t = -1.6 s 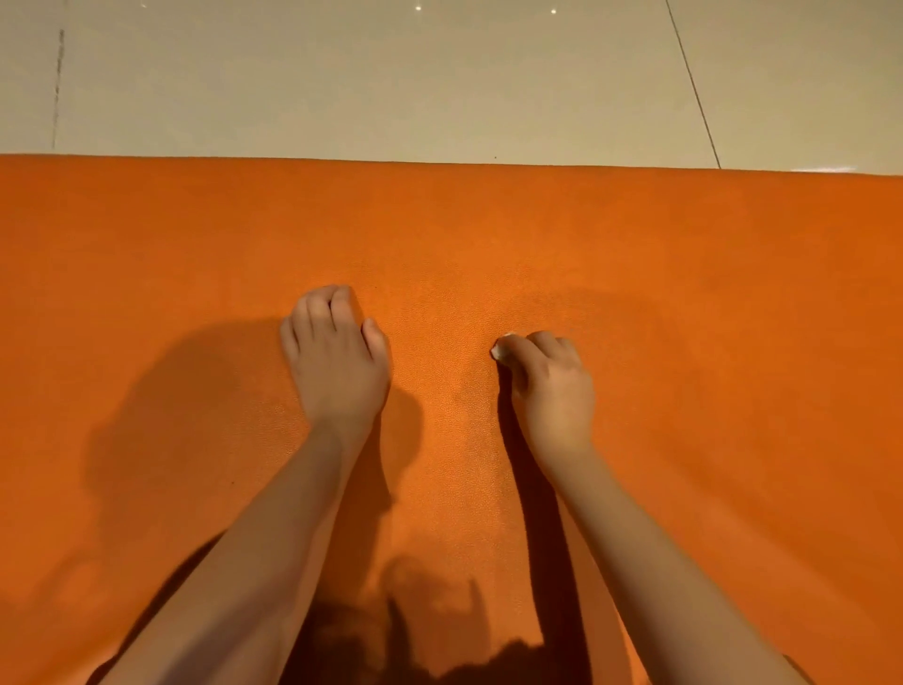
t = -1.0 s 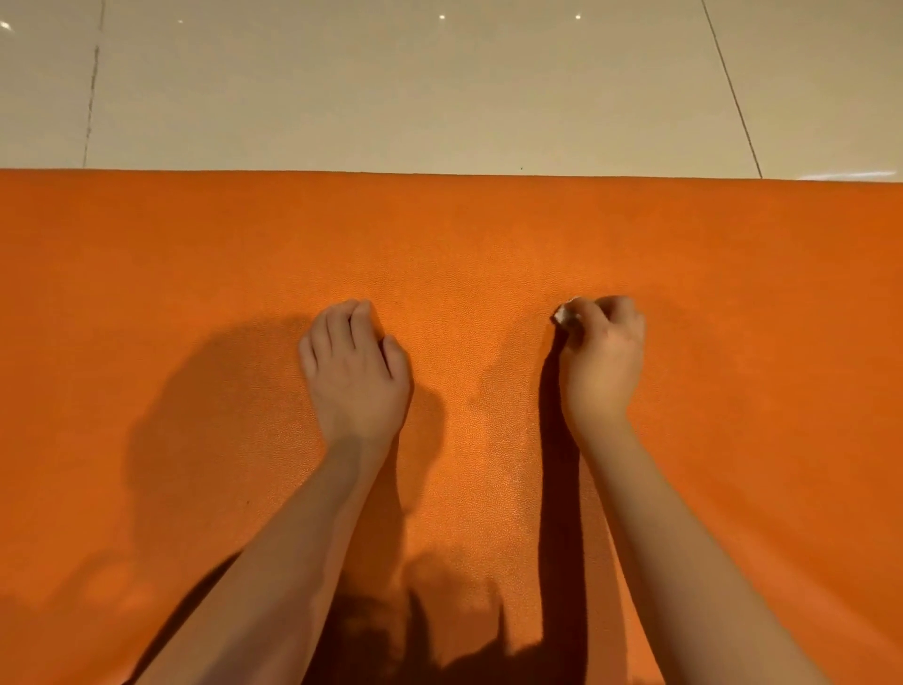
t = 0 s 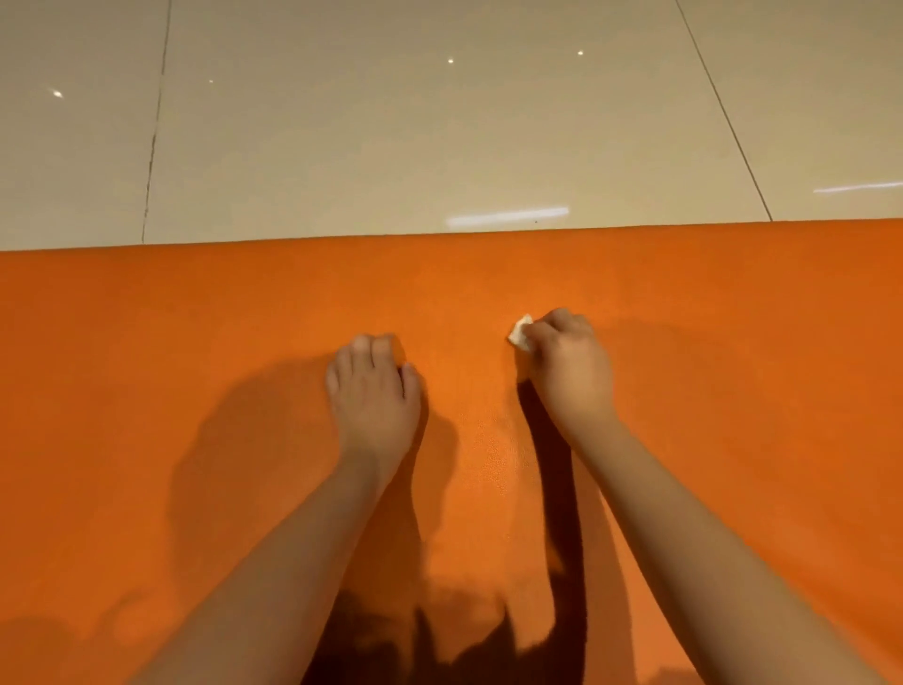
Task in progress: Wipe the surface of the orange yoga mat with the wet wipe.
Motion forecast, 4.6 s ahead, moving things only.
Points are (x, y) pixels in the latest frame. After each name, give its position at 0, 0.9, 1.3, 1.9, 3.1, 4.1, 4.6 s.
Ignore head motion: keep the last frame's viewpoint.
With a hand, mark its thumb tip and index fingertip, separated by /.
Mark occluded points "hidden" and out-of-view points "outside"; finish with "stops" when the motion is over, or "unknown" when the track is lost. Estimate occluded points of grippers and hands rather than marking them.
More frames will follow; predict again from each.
crumpled white wet wipe: (521, 333) (500, 261) (473, 247) (419, 249) (434, 283) (404, 367) (445, 390)
left hand: (401, 361)/(384, 345) (378, 321)/(357, 298) (380, 321)/(357, 297) (376, 319)/(354, 294) (339, 347)/(322, 318) (328, 399)/(309, 364) (326, 426)/(311, 379)
right hand: (536, 344)/(531, 346) (502, 257)/(501, 261) (475, 237)/(479, 243) (431, 256)/(428, 259) (448, 290)/(446, 285) (418, 381)/(415, 381) (459, 398)/(455, 387)

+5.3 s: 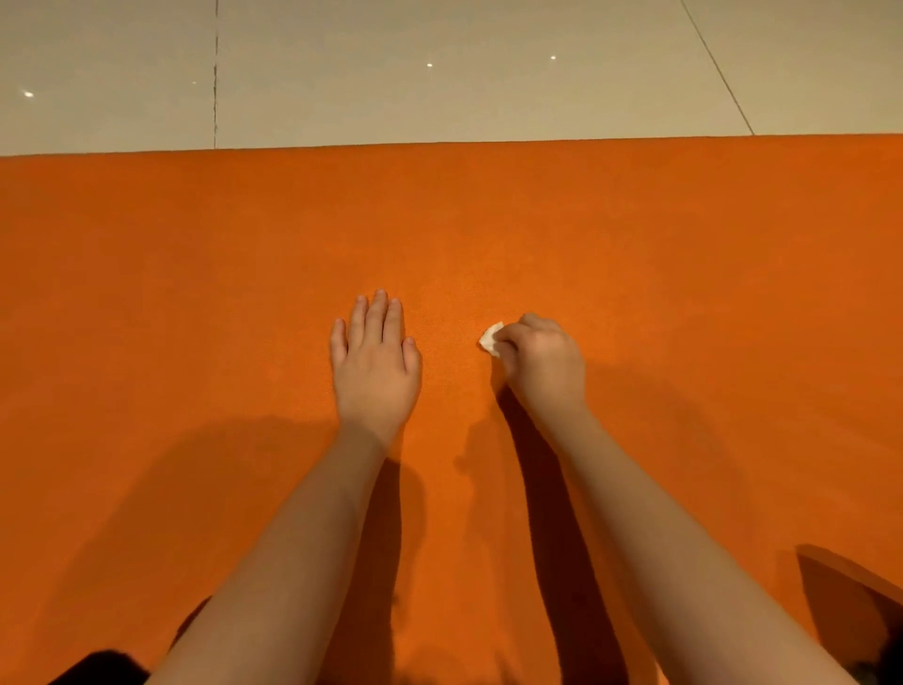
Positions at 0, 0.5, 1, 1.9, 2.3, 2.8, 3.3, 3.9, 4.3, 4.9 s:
crumpled white wet wipe: (491, 339) (454, 412) (486, 452) (476, 520) (485, 527) (443, 602) (413, 637) (433, 640) (384, 642) (298, 602)
left hand: (405, 334)/(390, 297) (407, 436)/(393, 383) (401, 478)/(389, 425) (392, 519)/(386, 467) (391, 518)/(388, 468) (367, 557)/(373, 495) (328, 600)/(339, 530) (276, 613)/(286, 541) (254, 602)/(264, 545) (220, 599)/(232, 531)
right hand: (507, 351)/(504, 353) (471, 420)/(464, 423) (511, 457)/(505, 460) (493, 522)/(478, 500) (505, 523)/(492, 506) (466, 589)/(458, 576) (443, 632)/(439, 615) (459, 655)/(451, 643) (414, 660)/(408, 656) (325, 610)/(317, 581)

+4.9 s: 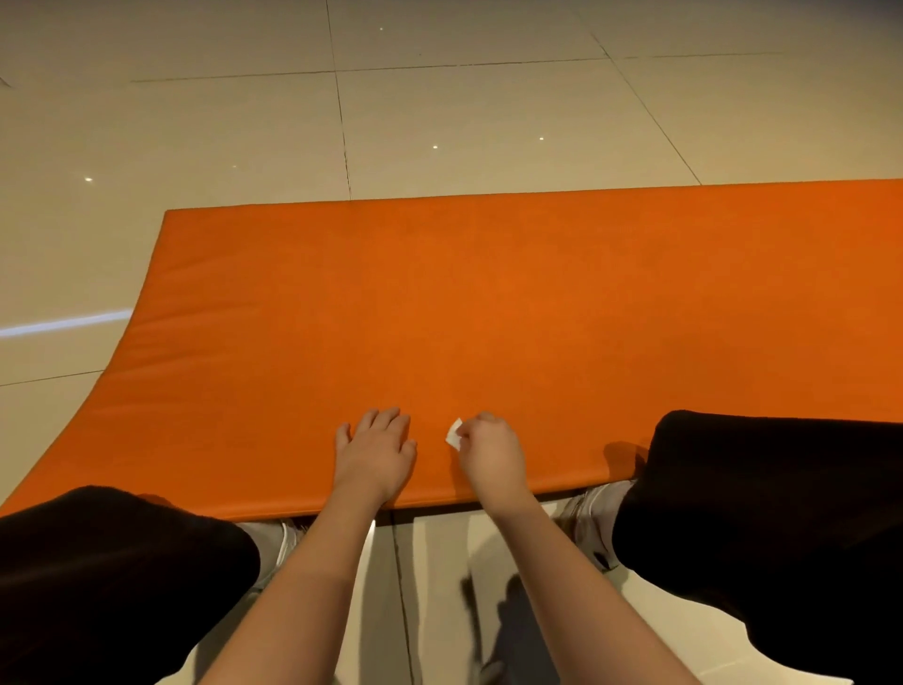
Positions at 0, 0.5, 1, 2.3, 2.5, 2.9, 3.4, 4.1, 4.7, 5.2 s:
crumpled white wet wipe: (454, 435) (480, 399) (486, 382) (475, 313) (462, 315) (465, 300) (425, 298) (426, 267) (417, 238) (408, 233)
left hand: (412, 431)/(406, 405) (405, 418)/(393, 389) (397, 397)/(389, 374) (380, 333)/(367, 323) (379, 333)/(365, 321) (378, 333)/(364, 320) (379, 333)/(366, 319) (360, 280)/(347, 267) stops
right hand: (474, 434)/(462, 428) (501, 401)/(491, 399) (509, 388)/(499, 383) (487, 320)/(480, 318) (472, 328)/(463, 311) (473, 303)/(464, 304) (432, 307)/(428, 305) (429, 274)/(429, 266) (422, 243)/(423, 238) (412, 238)/(412, 232)

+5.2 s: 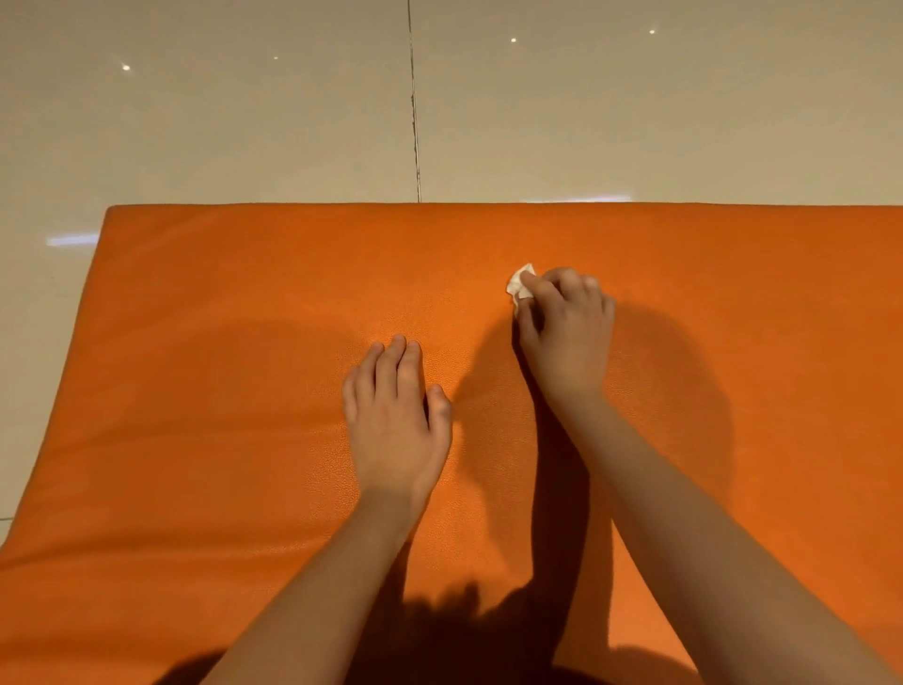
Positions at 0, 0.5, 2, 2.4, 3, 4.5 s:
crumpled white wet wipe: (519, 284) (507, 274) (425, 308) (427, 351) (458, 368) (439, 473)
left hand: (430, 384)/(409, 348) (377, 323)/(348, 287) (373, 322)/(352, 287) (373, 322)/(350, 285) (374, 321)/(351, 284) (380, 469)/(366, 412)
right hand: (527, 298)/(525, 279) (511, 288)/(506, 275) (441, 325)/(427, 305) (442, 367)/(431, 345) (467, 394)/(463, 364) (443, 496)/(443, 476)

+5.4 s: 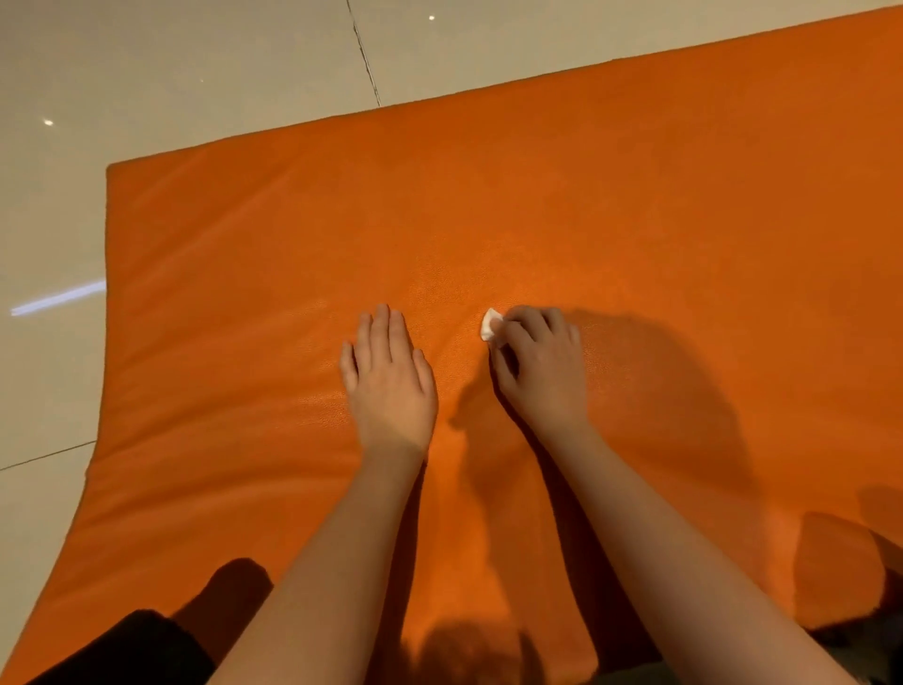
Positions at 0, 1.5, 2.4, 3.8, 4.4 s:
crumpled white wet wipe: (491, 325) (474, 459) (531, 536) (432, 635) (446, 590)
left hand: (414, 350)/(391, 316) (433, 461)/(414, 409) (434, 537)/(422, 477) (372, 631)/(372, 558) (313, 641)/(313, 563)
right hand: (499, 340)/(499, 331) (493, 482)/(484, 481) (556, 538)/(539, 520) (449, 640)/(436, 596) (473, 613)/(459, 587)

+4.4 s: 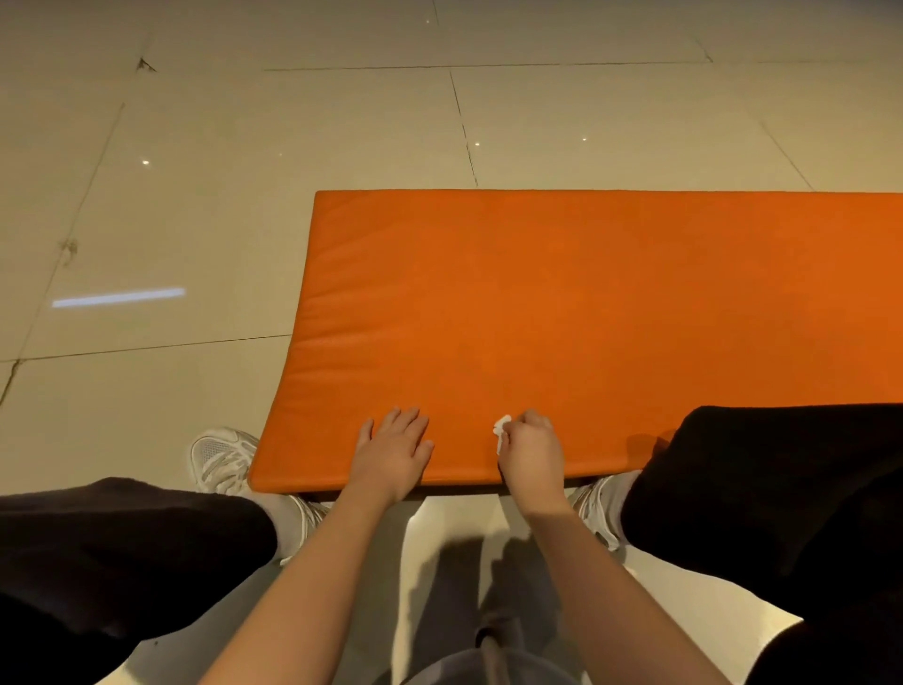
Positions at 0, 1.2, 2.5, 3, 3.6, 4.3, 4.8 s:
crumpled white wet wipe: (501, 428) (488, 393) (516, 360) (501, 343) (477, 316) (478, 281) (483, 254)
left hand: (429, 433)/(424, 407) (429, 421)/(425, 391) (435, 388)/(423, 356) (437, 353)/(427, 320) (436, 322)/(426, 306) (437, 275)/(423, 258) (436, 278)/(424, 265)
right hand: (517, 436)/(507, 431) (506, 403)/(493, 397) (520, 364)/(522, 371) (502, 355)/(501, 355) (480, 327)/(480, 325) (486, 297)/(480, 291) (488, 260)/(486, 262)

